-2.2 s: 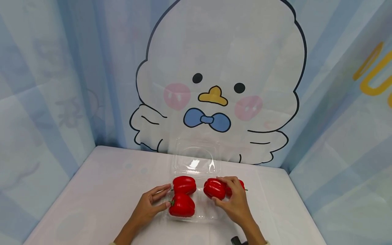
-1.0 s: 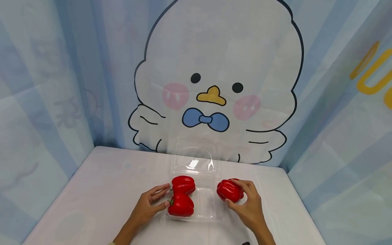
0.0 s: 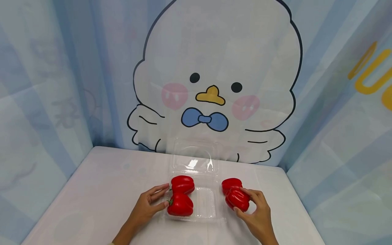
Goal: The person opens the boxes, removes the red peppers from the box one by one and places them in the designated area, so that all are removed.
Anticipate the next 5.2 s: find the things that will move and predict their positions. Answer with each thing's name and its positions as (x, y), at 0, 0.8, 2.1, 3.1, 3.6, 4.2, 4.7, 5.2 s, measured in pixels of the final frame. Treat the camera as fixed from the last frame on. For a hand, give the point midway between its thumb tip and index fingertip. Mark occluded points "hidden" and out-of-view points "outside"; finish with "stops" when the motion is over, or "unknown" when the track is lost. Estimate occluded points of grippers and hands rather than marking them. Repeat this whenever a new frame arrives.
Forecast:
red bell pepper: (237, 200) (238, 207) (236, 211) stops
right hand: (238, 196) (238, 203) (235, 207) (231, 197) (222, 196) (207, 195) (198, 192) (192, 189)

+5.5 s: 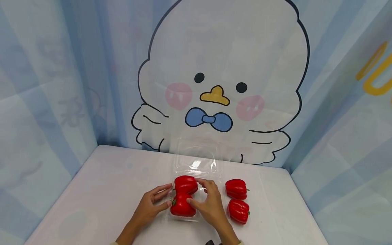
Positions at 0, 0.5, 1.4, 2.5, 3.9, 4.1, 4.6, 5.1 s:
red bell pepper: (183, 206) (183, 206) (184, 204) (189, 200) (211, 189) (214, 189) (222, 187) (231, 186)
right hand: (193, 188) (188, 194) (183, 199) (189, 194) (211, 185) (214, 185) (223, 183) (232, 182)

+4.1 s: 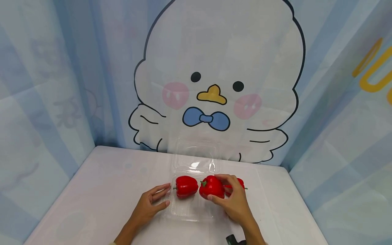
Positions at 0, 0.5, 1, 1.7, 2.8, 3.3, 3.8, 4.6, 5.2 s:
red bell pepper: (212, 188) (220, 186) (229, 185) (243, 183) (257, 182) (259, 185) (260, 187) stops
right hand: (212, 184) (221, 182) (230, 181) (245, 178) (258, 178) (260, 181) (261, 183) (262, 184) (259, 180)

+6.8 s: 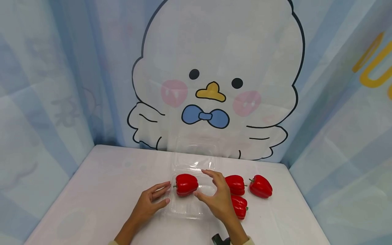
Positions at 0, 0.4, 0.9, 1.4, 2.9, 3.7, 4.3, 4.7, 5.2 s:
red bell pepper: (187, 184) (187, 184) (187, 184) (186, 185) (195, 182) (209, 182) (223, 183) (233, 184) (247, 185)
right hand: (199, 180) (189, 182) (183, 182) (184, 184) (193, 181) (207, 180) (221, 181) (232, 182) (246, 182)

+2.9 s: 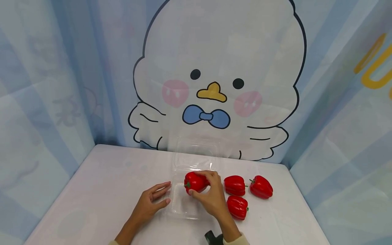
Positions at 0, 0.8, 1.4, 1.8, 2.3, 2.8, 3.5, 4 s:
red bell pepper: (196, 182) (210, 182) (223, 183) (233, 184) (248, 185) (258, 190) (265, 199) (268, 204)
right hand: (193, 181) (207, 181) (222, 182) (233, 182) (247, 182) (256, 187) (264, 195) (267, 201)

